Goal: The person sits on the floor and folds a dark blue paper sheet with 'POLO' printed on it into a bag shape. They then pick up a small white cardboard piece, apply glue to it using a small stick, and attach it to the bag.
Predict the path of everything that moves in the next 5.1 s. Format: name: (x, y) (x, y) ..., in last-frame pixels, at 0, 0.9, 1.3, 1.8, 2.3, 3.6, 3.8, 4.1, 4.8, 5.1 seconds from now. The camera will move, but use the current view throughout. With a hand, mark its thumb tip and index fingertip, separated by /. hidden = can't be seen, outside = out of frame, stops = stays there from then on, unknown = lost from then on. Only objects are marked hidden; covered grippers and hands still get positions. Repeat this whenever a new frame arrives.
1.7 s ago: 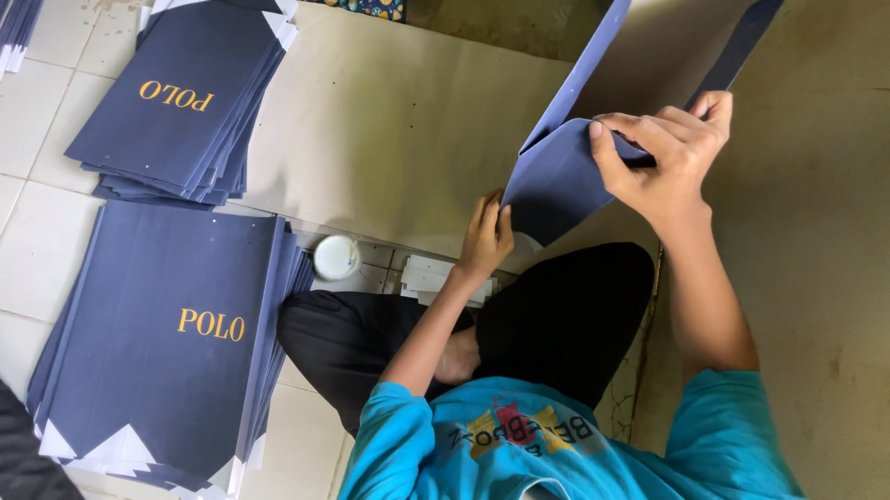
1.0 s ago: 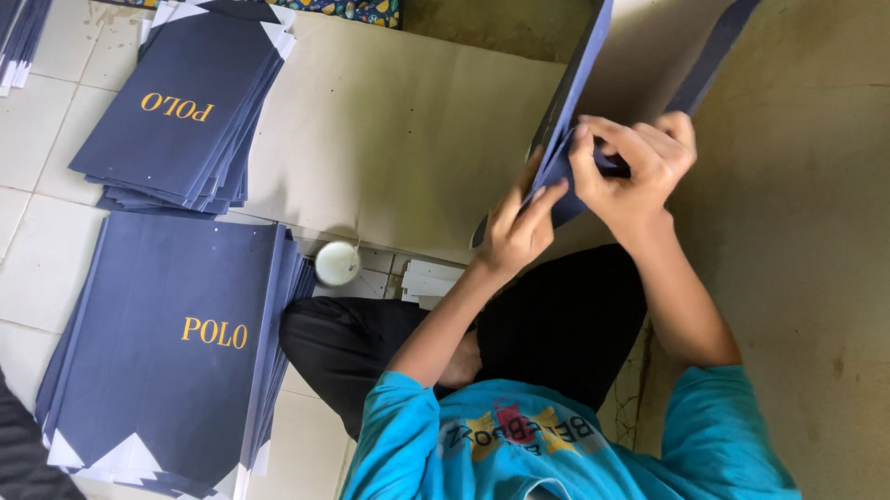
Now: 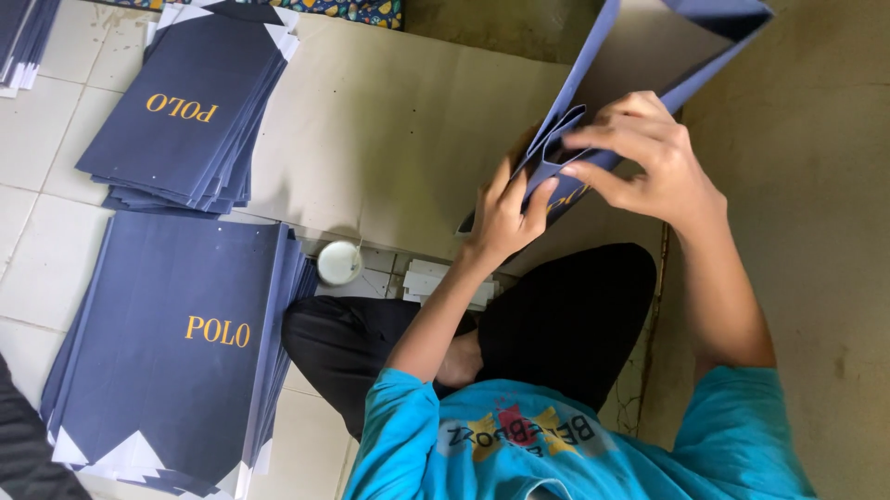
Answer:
folded navy POLO paper bag: (612, 104) (626, 152) (631, 155) (617, 172) (553, 160) (514, 155) (514, 153) (509, 149) (512, 164) (508, 166)
left hand: (556, 179)/(547, 149) (521, 207)/(498, 200) (490, 189)/(488, 176) (526, 165)/(510, 164) (487, 152)/(472, 139) (444, 151)/(429, 137) (441, 140)/(416, 130) (438, 142)/(411, 127) (444, 153)/(410, 132) (460, 126)/(370, 89)
right hand: (562, 165)/(567, 149) (604, 106)/(647, 94) (611, 85)/(646, 78) (548, 149)/(613, 131) (574, 153)/(609, 42) (596, 121)/(619, 103) (596, 93)/(661, 92) (570, 143)/(638, 40) (593, 122)/(615, 88) (617, 127)/(607, 80)

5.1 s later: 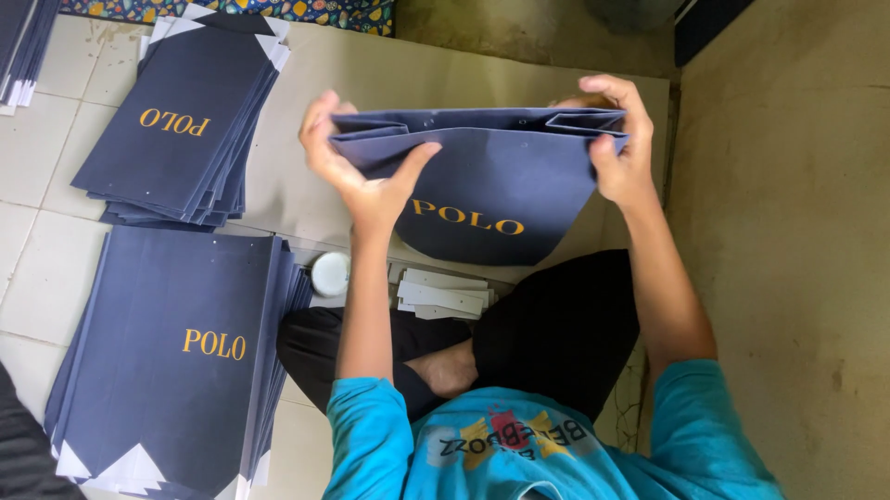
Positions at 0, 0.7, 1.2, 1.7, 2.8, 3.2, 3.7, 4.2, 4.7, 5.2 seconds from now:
folded navy POLO paper bag: (484, 183) (465, 187) (466, 186) (446, 174) (389, 162) (392, 170) (392, 188) (380, 178) (464, 123) (496, 122)
left hand: (436, 143)/(338, 111) (546, 151)/(534, 140) (565, 141)/(534, 133) (536, 121)/(500, 125) (310, 134)/(284, 136) (303, 147)/(282, 139) (258, 161)/(241, 161) (336, 119)/(308, 128) (404, 128)/(292, 102) (416, 134)/(410, 125)
right hand: (592, 143)/(584, 93) (557, 159)/(565, 139) (535, 165)/(573, 115) (514, 225)/(533, 178) (554, 186)/(566, 175) (562, 187)/(570, 167) (553, 189)/(564, 163) (542, 206)/(562, 156) (547, 148)/(576, 163) (568, 104)/(584, 100)

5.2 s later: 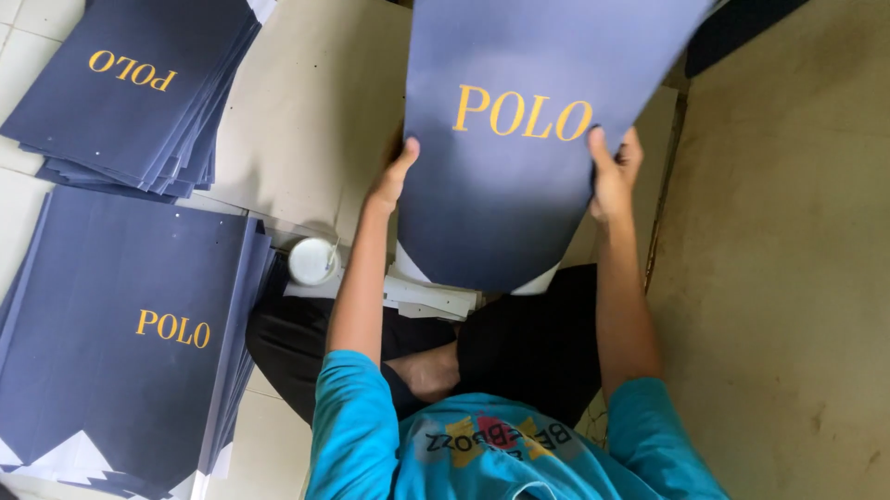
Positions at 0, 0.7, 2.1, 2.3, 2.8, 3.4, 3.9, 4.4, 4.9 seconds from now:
folded navy POLO paper bag: (515, 125) (456, 151) (463, 144) (464, 145) (466, 144) (467, 139) (463, 142) (461, 149) (471, 131)
left hand: (427, 129)/(418, 116) (416, 167)/(402, 150) (427, 161)/(415, 158) (430, 164)/(428, 152) (437, 175)/(425, 151) (431, 168)/(429, 141) (449, 171)/(429, 140) (451, 172)/(431, 142) (441, 144)/(436, 121)
right hand: (592, 115)/(609, 113) (493, 171)/(507, 148) (484, 163)/(500, 147) (488, 163)/(491, 148) (422, 168)/(419, 148) (417, 65)/(422, 38) (453, 183)/(451, 156) (470, 81)/(484, 48) (459, 80)/(461, 53)

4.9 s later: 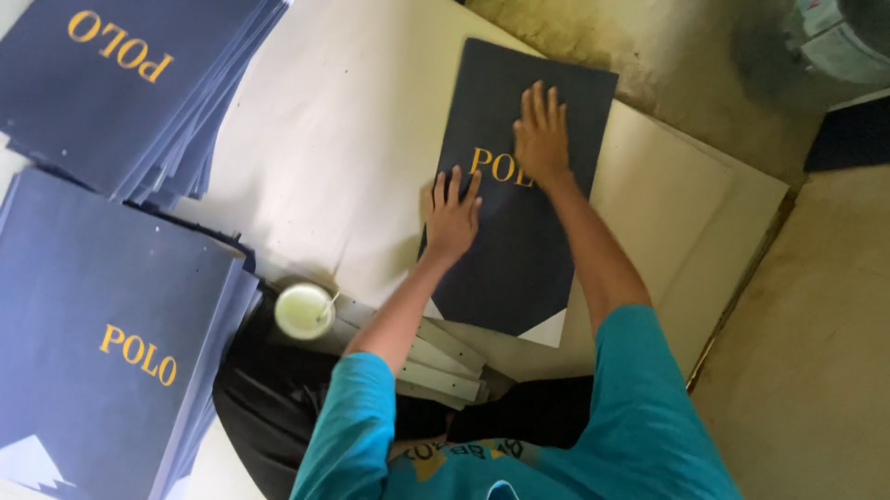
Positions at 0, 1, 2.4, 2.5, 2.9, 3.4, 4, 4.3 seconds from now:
folded navy POLO paper bag: (515, 192) (519, 177) (515, 197) (514, 203) (521, 221) (520, 217) (527, 224) (540, 241)
left hand: (476, 202)/(476, 174) (468, 209)/(490, 187) (471, 272)/(451, 243) (471, 281)/(453, 252) (472, 300)/(458, 268) (464, 293)/(455, 268) (467, 294)/(459, 273) (471, 294)/(462, 274)
right hand: (514, 125)/(524, 93) (536, 188)/(553, 158) (490, 312)/(494, 281) (486, 317)/(484, 290) (463, 238)/(460, 207) (447, 113)/(458, 76) (445, 178)/(445, 146) (481, 283)/(482, 252)

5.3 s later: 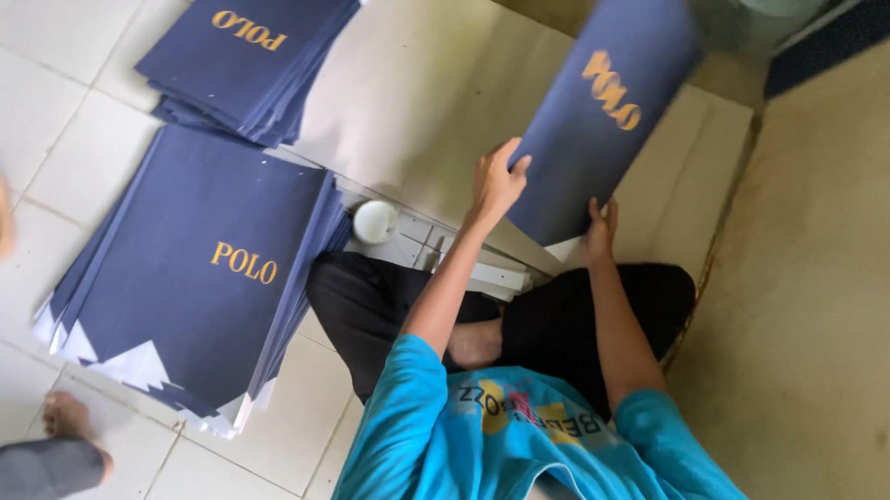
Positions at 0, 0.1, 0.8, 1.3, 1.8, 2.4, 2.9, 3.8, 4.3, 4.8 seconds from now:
folded navy POLO paper bag: (605, 118) (615, 114) (503, 132) (537, 123) (534, 131) (498, 80) (248, 40) (317, 33) stops
navy POLO paper sheet with white strip: (202, 271) (202, 271) (202, 271) (202, 271) (202, 271) (202, 271) (202, 271) (202, 271) (210, 274) (270, 287)
left hand: (525, 156)/(521, 140) (524, 159)/(517, 141) (396, 138)/(374, 148) (483, 168)/(469, 179) (450, 190)/(467, 201) (444, 171)/(436, 152) (254, 104)/(229, 99) (271, 137)/(246, 133) (291, 280)/(283, 262) (345, 299)/(336, 273)
right hand: (592, 187)/(607, 180) (589, 189)/(606, 179) (640, 170)/(668, 140) (636, 217)/(656, 208) (549, 223)/(551, 218) (503, 149)/(519, 143) (333, 82)/(329, 56) (361, 179)/(353, 161) (317, 235)/(321, 207) (337, 231)/(327, 194)

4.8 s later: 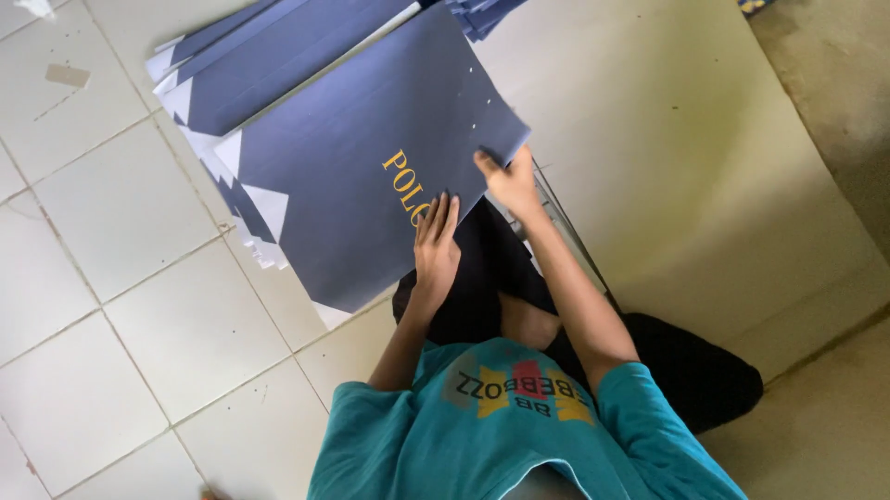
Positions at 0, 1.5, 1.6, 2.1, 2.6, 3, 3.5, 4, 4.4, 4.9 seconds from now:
navy POLO paper sheet with white strip: (375, 167) hidden (815, 241) (717, 200) (712, 197) (715, 199) (715, 199) (715, 199) (708, 200) (692, 202)
small black creasing tool: hidden hidden hidden (613, 225) (610, 210) (613, 203) (609, 206) (602, 207) (686, 269) hidden
left hand: (443, 222)/(456, 195) (740, 270)/(762, 194) (697, 215)/(730, 193) (629, 206)/(602, 204) (598, 121)/(576, 107) outside/(552, 5) outside (595, 182)/(593, 170) (597, 222)/(599, 174) (588, 191)/(565, 155)

